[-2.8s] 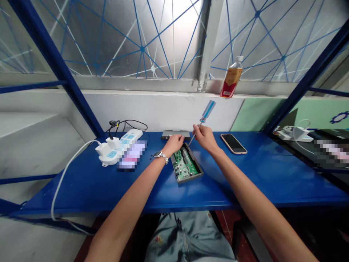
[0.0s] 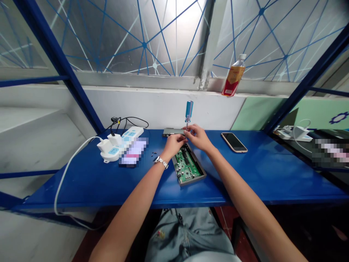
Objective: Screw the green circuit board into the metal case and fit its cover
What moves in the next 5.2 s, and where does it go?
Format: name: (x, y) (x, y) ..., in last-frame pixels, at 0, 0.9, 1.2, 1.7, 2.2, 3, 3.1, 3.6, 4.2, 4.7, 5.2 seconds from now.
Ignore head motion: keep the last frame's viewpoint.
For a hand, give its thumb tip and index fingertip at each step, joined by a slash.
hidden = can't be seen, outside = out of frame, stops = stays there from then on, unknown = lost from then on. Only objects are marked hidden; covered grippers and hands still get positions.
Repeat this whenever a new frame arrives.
right hand: (185, 132)/(183, 131) (184, 131)/(184, 130) (186, 132)/(184, 133) (184, 131)/(188, 133) (186, 131)/(184, 133) (184, 129)/(186, 129) (186, 126)/(184, 122) (184, 122)/(194, 124) (188, 122)/(185, 123) (186, 122)/(194, 126) (187, 122)/(187, 122)

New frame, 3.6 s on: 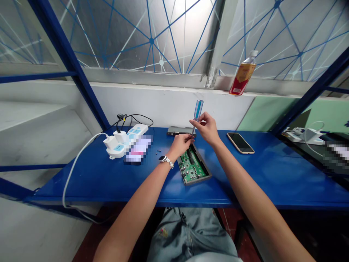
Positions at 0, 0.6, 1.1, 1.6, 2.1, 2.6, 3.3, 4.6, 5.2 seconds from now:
blue-handled screwdriver: (196, 122) (196, 121) (196, 122) (197, 122) (198, 123) (200, 127) (181, 136) (204, 127) (203, 127)
small black screw: hidden hidden hidden hidden hidden hidden (157, 153) (175, 137) (175, 138)
left hand: (193, 140)/(195, 139) (192, 140)/(196, 140) (192, 140)/(195, 140) (194, 141)/(196, 140) (194, 141)/(195, 141) (174, 123)/(178, 132) (156, 120)/(163, 131) (175, 141)/(175, 141) (175, 141)/(176, 141)
right hand: (190, 121)/(200, 123) (194, 121)/(191, 122) (192, 120)/(200, 125) (193, 120)/(193, 121) (194, 121)/(194, 120) (202, 120)/(202, 123) (182, 131)/(181, 134) (208, 119)/(207, 124) (206, 120)/(206, 123)

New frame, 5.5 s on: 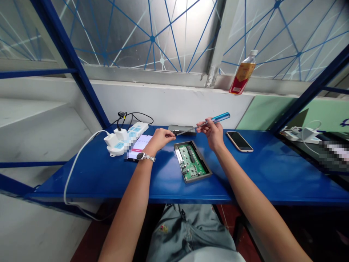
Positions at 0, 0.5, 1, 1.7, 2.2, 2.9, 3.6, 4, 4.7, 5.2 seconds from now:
blue-handled screwdriver: (204, 124) (205, 125) (197, 118) (183, 121) stops
left hand: (176, 139)/(176, 139) (175, 139)/(176, 139) (177, 142)/(179, 143) (180, 142)/(181, 142) (183, 139)/(180, 140) (185, 140)/(181, 138) (183, 139)/(183, 139) stops
right hand: (208, 118)/(208, 121) (207, 122)/(208, 121) (194, 115)/(194, 117) (178, 120)/(181, 123) (178, 121)/(179, 124) (179, 129)/(181, 131) (180, 129)/(178, 131) (178, 128)/(181, 131) (178, 128)/(181, 131) (178, 125)/(177, 122)

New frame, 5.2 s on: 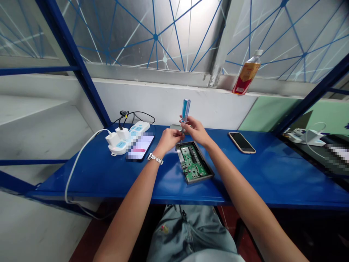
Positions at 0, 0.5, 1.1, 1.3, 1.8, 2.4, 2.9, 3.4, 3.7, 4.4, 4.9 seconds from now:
blue-handled screwdriver: (184, 122) (184, 122) (187, 121) (187, 121) (185, 120) (187, 119) (219, 123) (220, 130) (209, 132) (196, 137) (190, 140)
metal case with green circuit board: (194, 162) (194, 162) (194, 162) (194, 162) (194, 162) (194, 162) (196, 172) (191, 160) stops
left hand: (185, 137)/(184, 139) (186, 138)/(188, 138) (187, 138)/(189, 138) (186, 138)/(188, 138) (184, 139)/(187, 141) (184, 142)/(185, 143) (202, 162)/(197, 150) (186, 152)/(186, 144) (178, 141)/(180, 139) (162, 144)/(162, 143) (161, 149)/(161, 149)
right hand: (181, 125)/(179, 122) (182, 121)/(186, 121) (182, 121)/(185, 123) (179, 121)/(189, 124) (178, 118)/(182, 124) (184, 116)/(186, 119) (224, 113)/(223, 118) (224, 122)/(226, 125) (213, 126)/(213, 128) (201, 132)/(200, 133) (194, 135)/(192, 136)

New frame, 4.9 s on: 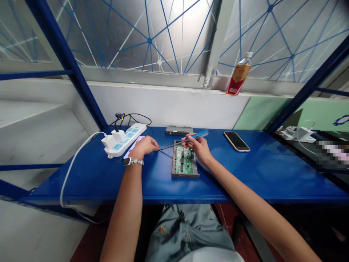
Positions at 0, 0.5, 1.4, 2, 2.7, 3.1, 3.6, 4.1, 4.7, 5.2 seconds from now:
blue-handled screwdriver: (185, 140) (188, 139) (198, 135) (199, 134) (205, 131) (206, 131) (206, 132) (207, 132) (209, 126) (211, 121)
small black screw: (161, 149) (162, 147) (170, 146) (171, 144) (176, 143) hidden hidden hidden hidden hidden
left hand: (157, 150)/(157, 150) (159, 150)/(160, 148) (168, 146)/(169, 147) (169, 146)/(169, 146) (174, 146)/(174, 147) (173, 147)/(174, 149) (173, 146)/(174, 149) (173, 144)/(175, 148) (178, 144)/(179, 147) (179, 142)/(183, 135)
right hand: (189, 136)/(187, 137) (192, 134)/(191, 135) (202, 128)/(200, 131) (204, 127)/(202, 131) (211, 123)/(208, 128) (209, 123)/(207, 128) (210, 124)/(207, 129) (210, 123)/(208, 129) (203, 125)/(203, 128) (199, 127)/(197, 131)

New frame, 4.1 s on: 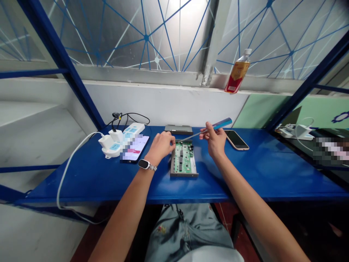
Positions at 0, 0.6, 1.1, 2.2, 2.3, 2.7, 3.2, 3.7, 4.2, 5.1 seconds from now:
blue-handled screwdriver: (205, 131) (207, 125) (209, 120) (193, 123) stops
metal case with green circuit board: (184, 159) (184, 159) (184, 159) (184, 167) stops
left hand: (172, 144)/(173, 147) (177, 143)/(177, 147) (178, 141)/(181, 134) (180, 144)/(181, 147) (181, 144)/(181, 146) (191, 142)/(189, 142) (189, 141)/(191, 143) (193, 139)/(189, 140) (191, 139)/(192, 141) (191, 138)/(190, 138)
right hand: (208, 122)/(207, 128) (202, 124)/(202, 127) (198, 126)/(195, 130) (187, 130)/(189, 136) (186, 130)/(189, 138) (187, 130)/(193, 139) (189, 130)/(185, 131) (187, 128)/(193, 133) (189, 129)/(185, 129) (185, 128)/(192, 132)

